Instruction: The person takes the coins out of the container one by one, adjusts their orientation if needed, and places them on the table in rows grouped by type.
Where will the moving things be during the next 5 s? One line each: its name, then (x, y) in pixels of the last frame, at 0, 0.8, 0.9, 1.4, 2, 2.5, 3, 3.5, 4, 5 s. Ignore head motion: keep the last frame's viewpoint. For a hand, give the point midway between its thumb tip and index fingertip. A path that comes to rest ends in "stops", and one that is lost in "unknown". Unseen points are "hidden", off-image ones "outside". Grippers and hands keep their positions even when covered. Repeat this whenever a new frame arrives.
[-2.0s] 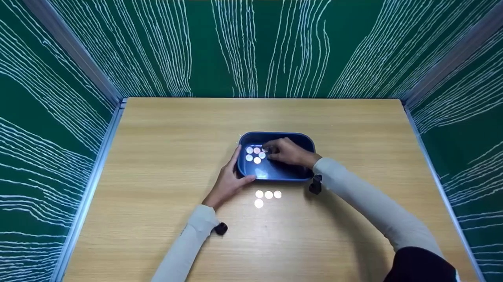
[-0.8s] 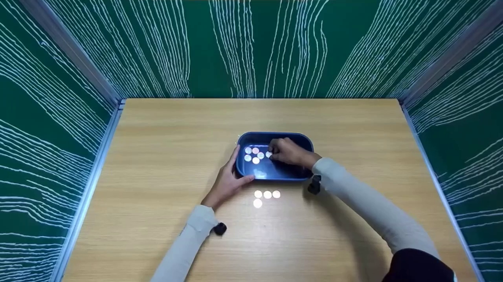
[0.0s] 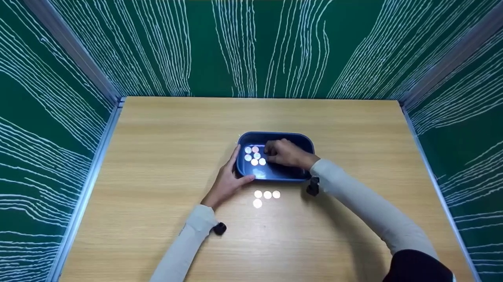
silver coin: (263, 161) (263, 162) (264, 162) (269, 164) (279, 168) (282, 184) (279, 197) (272, 205) stops
right hand: (275, 155) (272, 160) (273, 162) (278, 163) (288, 167) (292, 183) (289, 196) (282, 204) (278, 205) (286, 189)

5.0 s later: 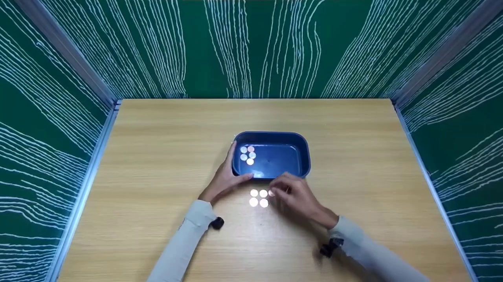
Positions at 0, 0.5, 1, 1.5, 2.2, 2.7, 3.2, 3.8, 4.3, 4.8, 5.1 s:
silver coin: (252, 155) (252, 155) (252, 155) (252, 155) (252, 155) (252, 156) (256, 158) (258, 158) (257, 159) (259, 165) (262, 167)
right hand: (281, 187) (290, 164) (281, 160) (275, 156) (267, 154) (263, 153) (264, 156) (267, 156) (268, 157) (270, 163) (273, 166)

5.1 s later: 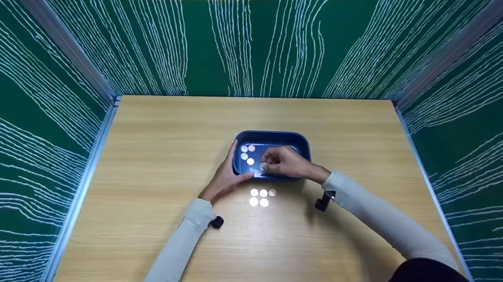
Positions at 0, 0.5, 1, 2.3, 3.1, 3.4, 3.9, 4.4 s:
silver coin: (263, 167) (267, 172) (271, 177) (275, 203) stops
right hand: (274, 166) (276, 171) (281, 176) (284, 201) (283, 202) (283, 202) (287, 200) (298, 176)

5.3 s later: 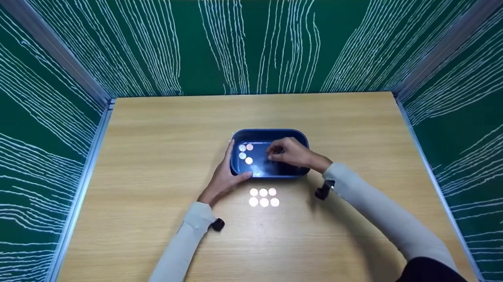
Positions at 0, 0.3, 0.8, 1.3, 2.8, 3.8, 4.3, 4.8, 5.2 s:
copper coin: (249, 161) (249, 161) (249, 161) (249, 160) (273, 173) (284, 194) stops
right hand: (277, 154) (275, 154) (265, 158) (259, 159) (283, 171) (296, 193) stops

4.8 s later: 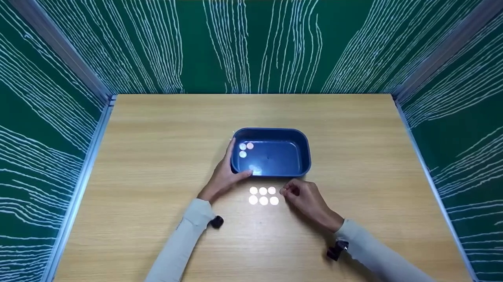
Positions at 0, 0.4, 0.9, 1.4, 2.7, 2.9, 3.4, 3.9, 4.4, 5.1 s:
right hand: (294, 190) (294, 190) (294, 192) (295, 176) (280, 144) (278, 143) (272, 144) (264, 145) (259, 146) (262, 151)

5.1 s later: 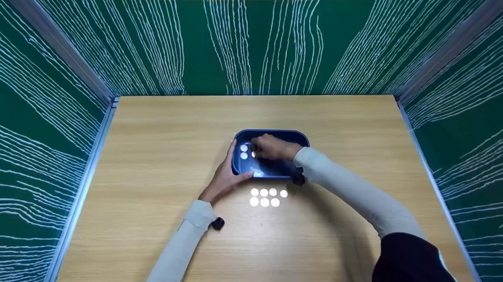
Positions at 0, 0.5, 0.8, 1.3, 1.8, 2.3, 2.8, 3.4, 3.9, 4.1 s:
copper coin: (255, 154) (260, 157) (263, 159) (266, 164) (271, 170) (275, 179) (282, 187) (293, 195) stops
right hand: (263, 152) (270, 154) (273, 157) (276, 163) (280, 169) (284, 178) (291, 187) (302, 194) stops

